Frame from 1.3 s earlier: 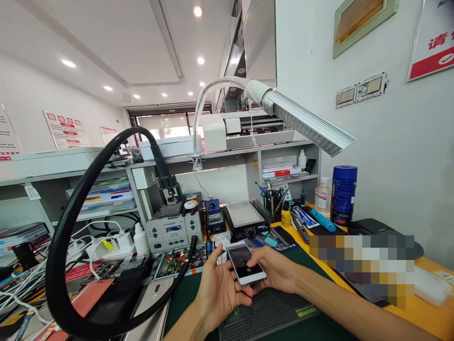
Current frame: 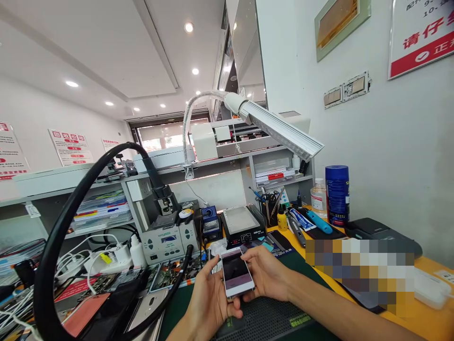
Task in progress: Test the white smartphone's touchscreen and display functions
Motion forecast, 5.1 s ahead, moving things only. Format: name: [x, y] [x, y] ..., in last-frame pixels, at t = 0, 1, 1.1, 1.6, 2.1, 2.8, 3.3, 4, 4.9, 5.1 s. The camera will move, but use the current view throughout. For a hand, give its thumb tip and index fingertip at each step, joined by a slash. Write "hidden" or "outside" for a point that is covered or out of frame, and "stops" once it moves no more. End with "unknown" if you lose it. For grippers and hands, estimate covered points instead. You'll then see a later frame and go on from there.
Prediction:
left hand: [223, 256]/[243, 269] [235, 296]/[239, 266] [233, 295]/[239, 267] [229, 286]/[241, 266] [229, 278]/[244, 268] [230, 287]/[241, 267] [232, 294]/[240, 266] [228, 277]/[242, 269] [229, 269]/[242, 268] [235, 274]/[240, 266]
right hand: [244, 257]/[237, 264] [245, 277]/[229, 263] [245, 277]/[229, 264] [242, 274]/[227, 264] [241, 267]/[228, 262] [239, 264]/[228, 262] [239, 263]/[229, 263] [240, 253]/[230, 266] [238, 260]/[230, 264] [237, 261]/[228, 261]

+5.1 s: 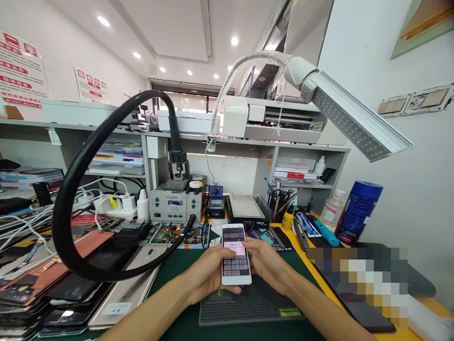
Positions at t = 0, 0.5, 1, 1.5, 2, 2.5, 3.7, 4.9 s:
white smartphone: [236, 254] [237, 255] [237, 250] [237, 247] [238, 244] [237, 248] [235, 248] [233, 247]
left hand: [237, 254]/[242, 248] [231, 251]/[245, 248] [224, 233]/[243, 244] [226, 232]/[242, 243] [226, 235]/[241, 242] [227, 234]/[242, 243] [224, 233]/[243, 243] [221, 232]/[239, 241]
right hand: [242, 243]/[231, 241] [244, 239]/[232, 239] [246, 267]/[232, 239] [242, 270]/[233, 240] [238, 265]/[232, 237] [239, 268]/[231, 234] [241, 274]/[230, 235] [243, 276]/[226, 238]

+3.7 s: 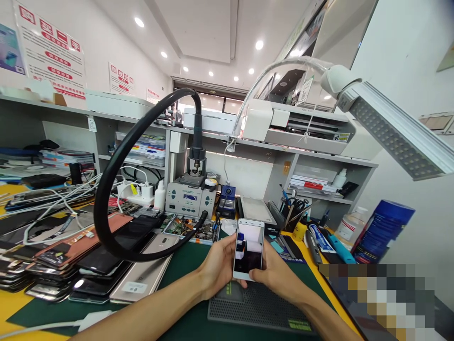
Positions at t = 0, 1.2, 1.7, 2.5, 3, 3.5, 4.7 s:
right hand: [253, 276]/[243, 236] [255, 278]/[239, 238] [252, 245]/[243, 239] [254, 241]/[243, 236] [252, 269]/[241, 237] [255, 241]/[243, 237] [254, 242]/[243, 236]

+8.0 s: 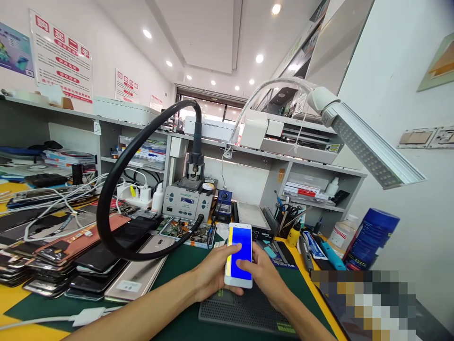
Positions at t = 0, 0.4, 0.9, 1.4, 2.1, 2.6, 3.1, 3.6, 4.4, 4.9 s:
left hand: [239, 244]/[248, 249] [227, 231]/[247, 248] [228, 231]/[248, 248] [228, 231]/[248, 247] [231, 231]/[249, 248] [233, 233]/[251, 247] stops
right hand: [237, 261]/[235, 241] [243, 251]/[236, 240] [234, 253]/[234, 243] [244, 246]/[236, 240] [235, 253]/[234, 241] [236, 252]/[235, 242] [251, 243]/[240, 246] [248, 253]/[239, 246] [246, 245]/[237, 241] [245, 245]/[237, 240]

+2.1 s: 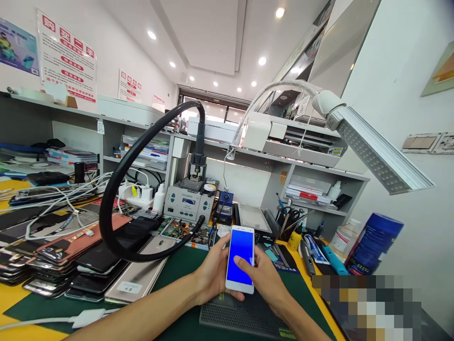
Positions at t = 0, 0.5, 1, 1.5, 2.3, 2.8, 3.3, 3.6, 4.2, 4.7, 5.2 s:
right hand: [237, 256]/[235, 244] [238, 255]/[236, 245] [253, 246]/[241, 249] [250, 257]/[241, 249] [248, 249]/[239, 244] [247, 248]/[239, 243] [244, 253]/[239, 243] [250, 251]/[240, 245] [248, 251]/[239, 241] [245, 254]/[238, 241] [249, 251]/[239, 242]

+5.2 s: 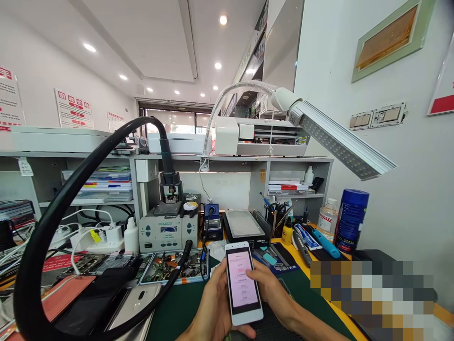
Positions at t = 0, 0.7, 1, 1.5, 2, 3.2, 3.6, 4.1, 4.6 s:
right hand: [246, 270]/[235, 262] [247, 279]/[235, 265] [247, 261]/[237, 267] [249, 257]/[235, 266] [246, 265]/[237, 268] [243, 271]/[233, 265] [243, 271]/[234, 264] [243, 271]/[234, 265] [248, 278]/[234, 262]

